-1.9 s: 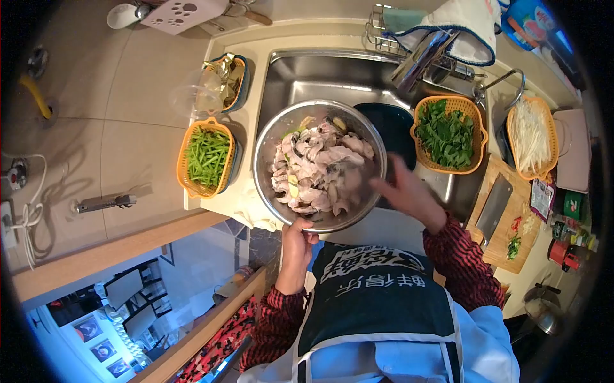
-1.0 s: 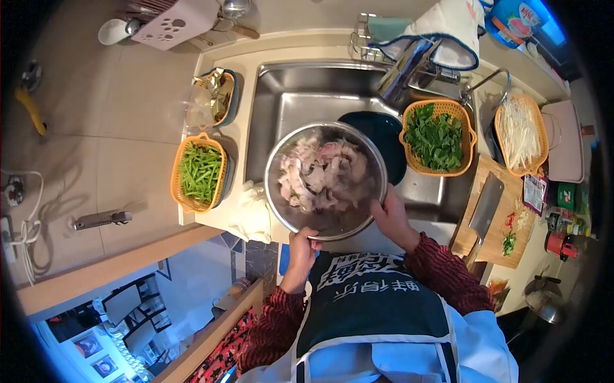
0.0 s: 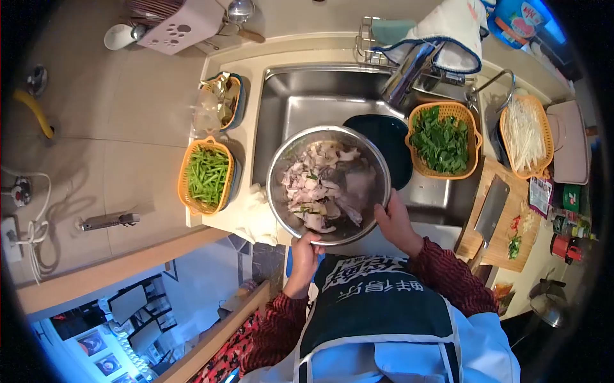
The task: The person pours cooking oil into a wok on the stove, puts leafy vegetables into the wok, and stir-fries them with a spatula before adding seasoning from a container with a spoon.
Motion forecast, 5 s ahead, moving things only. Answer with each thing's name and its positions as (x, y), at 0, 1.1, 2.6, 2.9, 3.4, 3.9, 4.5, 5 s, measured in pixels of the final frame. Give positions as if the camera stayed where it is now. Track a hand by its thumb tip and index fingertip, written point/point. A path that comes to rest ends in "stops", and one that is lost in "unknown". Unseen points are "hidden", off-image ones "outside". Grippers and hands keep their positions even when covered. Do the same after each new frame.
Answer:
steel bowl of fish slices: (329, 185) (337, 190) (394, 207) (388, 200) (489, 246) (534, 263) (537, 255) (537, 255)
left hand: (316, 233)/(315, 237) (323, 240)/(320, 241) (294, 332)/(300, 302) (324, 284)/(326, 269) (492, 278)/(491, 265) unknown
right hand: (376, 204)/(379, 190) (388, 215)/(390, 203) (431, 220)/(427, 207) (445, 256)/(433, 231) (487, 305)/(484, 295) (531, 290)/(530, 287) (515, 305)/(516, 304) (467, 352)/(464, 351)

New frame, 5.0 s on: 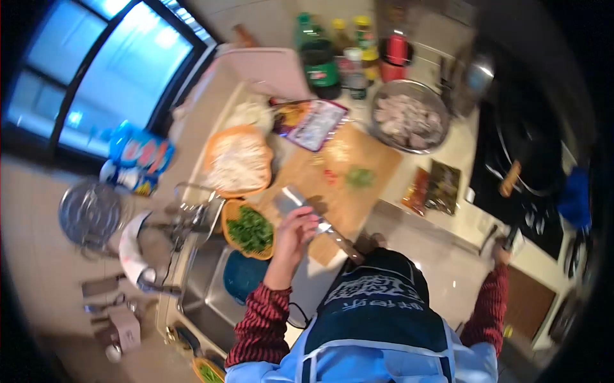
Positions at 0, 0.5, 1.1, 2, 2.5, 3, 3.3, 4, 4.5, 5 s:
white dishcloth with dark trim: (503, 241) (506, 229) (511, 231) (511, 227) (511, 227) (511, 227) (511, 227) (511, 227) hidden hidden
wooden-handled metal spatula: (515, 168) (515, 168) (515, 168) (515, 168) (525, 156) (533, 146) (562, 185) hidden hidden hidden
black wok: (530, 144) (530, 144) (530, 144) (538, 151) (541, 153) (538, 154) (539, 154) hidden hidden hidden
cooking oil jug with yellow cap: hidden hidden hidden hidden hidden (499, 316) (499, 316) (509, 322) (499, 314) hidden
left hand: (305, 217)/(309, 210) (300, 221)/(305, 215) (492, 246)/(493, 243) (540, 249)/(539, 245) (543, 256)/(543, 252) (532, 253)/(536, 246) (540, 235)/(539, 239) (522, 276)/(519, 269) (479, 318)/(481, 306) (480, 319)/(482, 307)
right hand: (500, 236)/(499, 238) (493, 241)/(501, 237) (533, 219)/(535, 223) (538, 223)/(541, 219) (529, 187)/(529, 182) (530, 166)/(531, 159) (548, 273)/(546, 273) (513, 323)/(510, 325) (505, 314)/(504, 314) (513, 315)/(512, 313)

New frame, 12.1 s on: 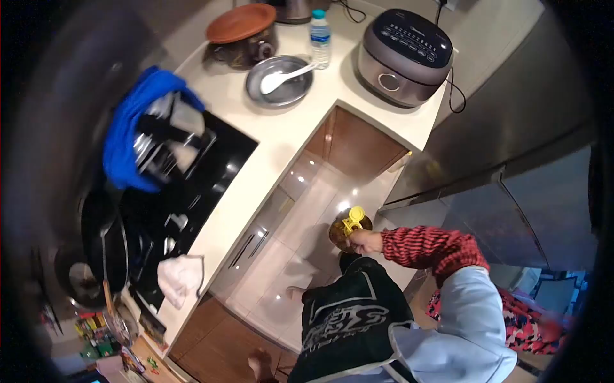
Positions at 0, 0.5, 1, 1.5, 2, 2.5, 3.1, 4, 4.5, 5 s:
cooking oil jug with yellow cap: (349, 230) (368, 200) (379, 181) (387, 185) (387, 185) (387, 185) (387, 185) hidden hidden hidden

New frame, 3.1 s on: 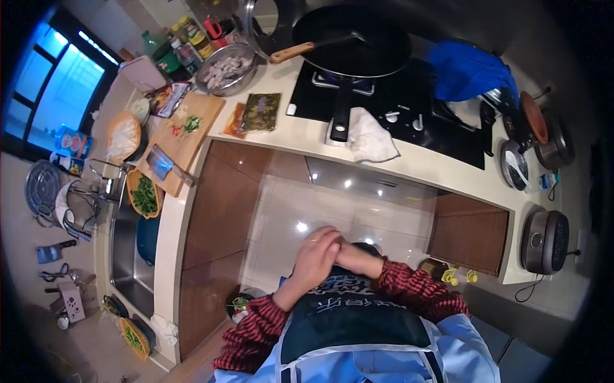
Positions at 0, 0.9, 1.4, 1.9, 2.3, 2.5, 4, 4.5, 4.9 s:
black dish drawer: (369, 187) (369, 187) (361, 184) (358, 195) (351, 208) stops
white plate with ink pattern: hidden hidden hidden hidden (335, 185) (330, 182) (318, 190) (333, 214) (300, 226)
left hand: (334, 243)/(337, 235) (310, 267)/(308, 269) (307, 266)/(305, 266) (309, 265)/(306, 266) (308, 267)/(305, 267) (307, 266)/(305, 267) (307, 265)/(303, 265) (302, 265)/(299, 268) (265, 235)/(279, 233)
right hand: (322, 249)/(317, 247) (340, 186)/(336, 187) (356, 177)/(354, 175) (351, 200)/(349, 201) (334, 194)/(344, 189) (327, 191)/(342, 185) (329, 194)/(335, 189) (346, 220)/(346, 207) (326, 225)/(325, 207)

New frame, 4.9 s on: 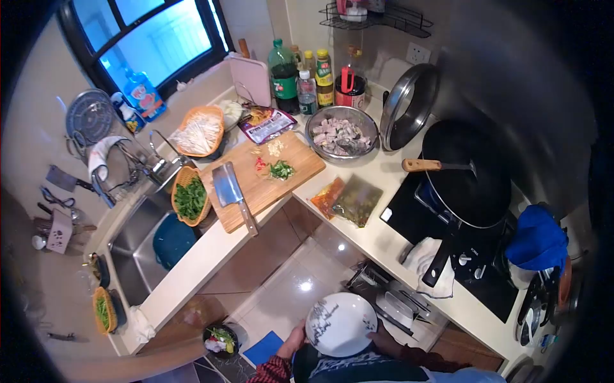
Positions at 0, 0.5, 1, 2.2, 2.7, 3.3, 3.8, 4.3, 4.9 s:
purple seasoning packet: (267, 124) (267, 124) (262, 119) (127, 140) (112, 202) (125, 341) (159, 381) (203, 347) (211, 342)
white plate with ink pattern: (341, 325) (291, 258) (290, 207) (259, 129) (244, 141) (211, 219) (205, 312) (235, 335) (244, 323)
left hand: (304, 318)/(316, 320) (254, 251)/(255, 242) (237, 113)/(237, 116) (109, 155)/(108, 154) (99, 226)/(96, 225) (122, 372)/(118, 372) outside (203, 355)/(205, 357) (218, 338)/(205, 336)
right hand: (367, 336)/(371, 318) (317, 282)/(321, 255) (290, 232)/(311, 217) (268, 137)/(279, 126) (251, 153)/(254, 147) (227, 221)/(223, 211) (206, 316)/(207, 304) (228, 338)/(231, 329) (239, 331)/(245, 323)

